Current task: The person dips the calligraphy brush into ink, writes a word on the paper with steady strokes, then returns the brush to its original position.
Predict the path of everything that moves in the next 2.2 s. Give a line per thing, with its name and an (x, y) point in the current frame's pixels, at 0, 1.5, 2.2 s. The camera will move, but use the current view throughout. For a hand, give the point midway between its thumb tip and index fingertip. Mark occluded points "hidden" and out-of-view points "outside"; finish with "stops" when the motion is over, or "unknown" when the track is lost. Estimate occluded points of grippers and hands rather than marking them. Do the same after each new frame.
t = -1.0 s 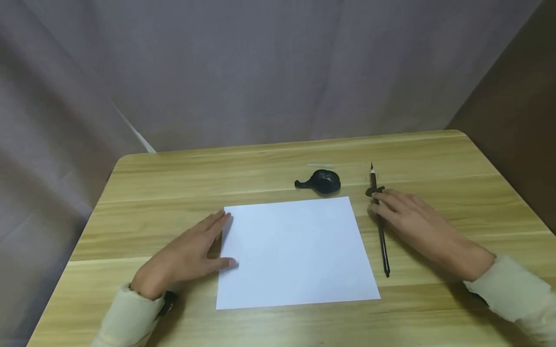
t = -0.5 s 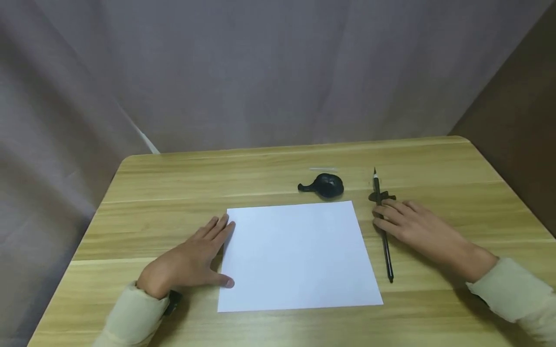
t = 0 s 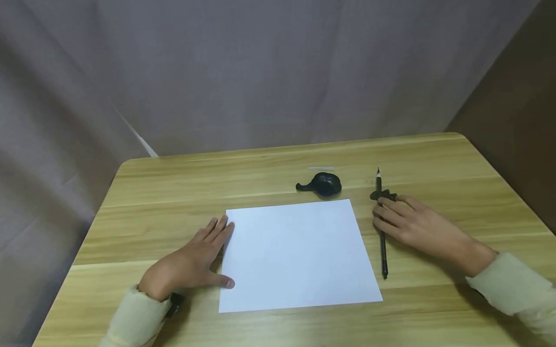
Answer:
dark calligraphy brush: (382, 224) (392, 167) (387, 144)
right hand: (394, 216) (378, 167) (374, 151)

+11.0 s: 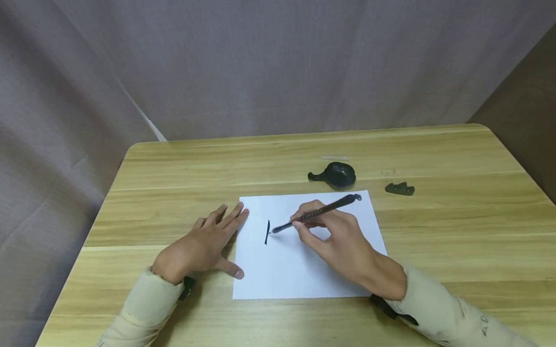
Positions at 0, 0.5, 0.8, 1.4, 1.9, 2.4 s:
dark calligraphy brush: (314, 214) (312, 201) (312, 202) (320, 220) (320, 221) (321, 198)
right hand: (302, 223) (302, 208) (303, 209) (309, 230) (310, 230) (313, 206)

